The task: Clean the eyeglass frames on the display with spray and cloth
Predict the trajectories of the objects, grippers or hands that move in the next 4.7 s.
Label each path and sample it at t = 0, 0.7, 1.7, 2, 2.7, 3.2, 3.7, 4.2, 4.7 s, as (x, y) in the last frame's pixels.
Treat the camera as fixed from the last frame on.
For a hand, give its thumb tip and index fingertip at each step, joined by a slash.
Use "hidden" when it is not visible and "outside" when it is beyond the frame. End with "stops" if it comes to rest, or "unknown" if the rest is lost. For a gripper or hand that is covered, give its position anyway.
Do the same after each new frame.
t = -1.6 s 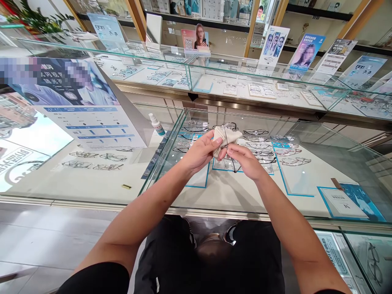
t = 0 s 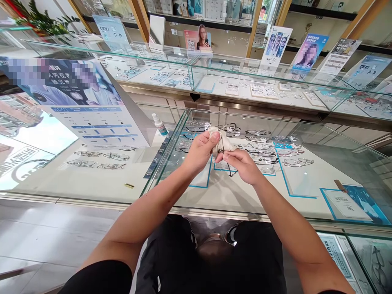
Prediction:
cream cleaning cloth: (220, 140) (222, 139) (231, 153) (233, 154) (233, 154) (231, 155) (228, 156) (233, 157) (236, 159)
thin half-rim eyeglasses: (224, 153) (227, 148) (237, 140) (239, 139) (237, 141) (235, 143) (234, 145) (238, 142) (240, 142)
left hand: (220, 132)/(222, 143) (216, 126)/(222, 136) (238, 156)/(234, 160) (240, 160)/(237, 156) (239, 159)/(240, 151) (232, 145)/(230, 158) (236, 147)/(231, 156) (239, 161)/(238, 160) (234, 153)/(234, 160)
right hand: (223, 155)/(215, 164) (230, 149)/(221, 156) (237, 143)/(226, 145) (237, 142)/(227, 144) (238, 142)/(235, 143) (236, 144)/(237, 147) (235, 145)/(234, 149) (238, 144)/(236, 147) (239, 144)/(238, 148)

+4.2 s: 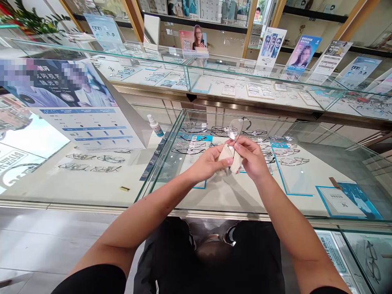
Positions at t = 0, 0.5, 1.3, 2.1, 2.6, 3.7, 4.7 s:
cream cleaning cloth: (230, 158) (232, 159) (232, 158) (228, 166) (245, 197) (242, 204) (242, 204)
thin half-rim eyeglasses: (234, 142) (236, 142) (236, 142) (262, 127) (260, 127) (234, 135) (243, 40)
left hand: (236, 162)/(235, 160) (231, 154)/(231, 161) (234, 163)/(235, 160) (232, 149)/(231, 161) (248, 182)/(252, 185) (226, 145)/(213, 126) (225, 63)/outside
right hand: (234, 144)/(233, 148) (236, 144)/(235, 148) (236, 144)/(235, 147) (265, 130)/(262, 133) (264, 131)/(260, 135) (263, 135)/(254, 131) (264, 79)/(299, 27)

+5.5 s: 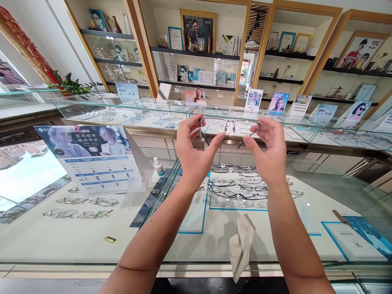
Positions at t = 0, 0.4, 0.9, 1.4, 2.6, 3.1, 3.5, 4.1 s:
right hand: (245, 138)/(256, 122) (243, 139)/(255, 126) (243, 139)/(254, 127) (243, 139)/(255, 126) (249, 138)/(257, 125) (247, 138)/(255, 125) (245, 138)/(253, 125) (259, 129)/(256, 126)

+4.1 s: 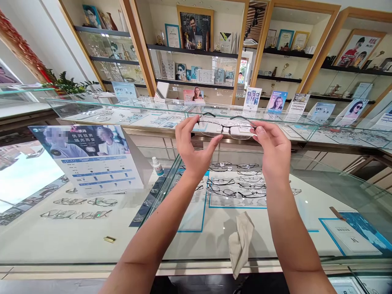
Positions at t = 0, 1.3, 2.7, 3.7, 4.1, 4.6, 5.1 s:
thin half-rim eyeglasses: (225, 128) (230, 136) (236, 134) (224, 159) (229, 168) stops
left hand: (221, 136)/(200, 116) (233, 146)/(226, 122) (225, 137)/(221, 133) (219, 156)/(219, 159) (222, 166)/(222, 169) (221, 170)/(221, 172) (220, 172)/(219, 174)
right hand: (258, 128)/(254, 125) (243, 141)/(242, 141) (240, 139)/(240, 143) (244, 165)/(241, 162) (250, 166)/(248, 166) (247, 166)/(246, 165) (244, 169)/(242, 167)

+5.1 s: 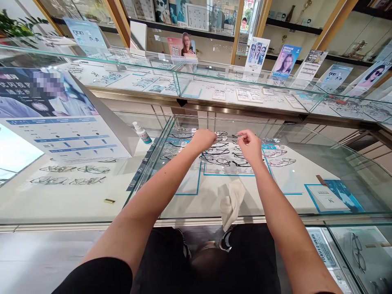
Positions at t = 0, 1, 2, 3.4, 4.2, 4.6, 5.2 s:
black-framed eyeglasses with tag: hidden (218, 133) (216, 151) (206, 142) (210, 141) (211, 143) (215, 143)
left hand: (213, 142)/(212, 144) (214, 133)/(217, 135) (219, 151)/(215, 154) (206, 141)/(206, 144) (208, 144)/(207, 149) (214, 147)/(211, 149) (208, 142)/(210, 145)
right hand: (239, 139)/(237, 136) (237, 140)/(235, 140) (216, 148)/(224, 156) (212, 155)/(206, 141) (225, 145)/(226, 124) (212, 153)/(208, 144) (215, 150)/(212, 146)

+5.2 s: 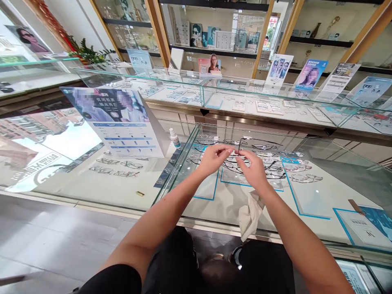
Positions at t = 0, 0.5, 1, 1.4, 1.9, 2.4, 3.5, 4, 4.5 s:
black-framed eyeglasses with tag: (238, 150) (245, 151) (247, 151) (254, 146) (249, 151) (235, 158) (248, 149) (251, 147) (251, 147)
small spray bottle: (175, 139) (175, 139) (175, 140) (197, 136) (208, 150) (219, 155) (223, 160) (177, 135) (176, 139)
left hand: (232, 149)/(233, 152) (180, 135)/(165, 126) (179, 138)/(176, 135) (194, 124)/(200, 135) (196, 126)/(207, 154) (223, 143)/(221, 162) (234, 154)/(225, 168) (183, 130)/(182, 133) (181, 138)/(178, 134)
right hand: (237, 158)/(234, 154) (244, 155)/(240, 154) (246, 152)/(241, 153) (254, 147)/(249, 148) (248, 150)/(242, 152) (235, 159)/(231, 165) (249, 149)/(243, 154) (253, 148)/(249, 152) (253, 148)/(248, 151)

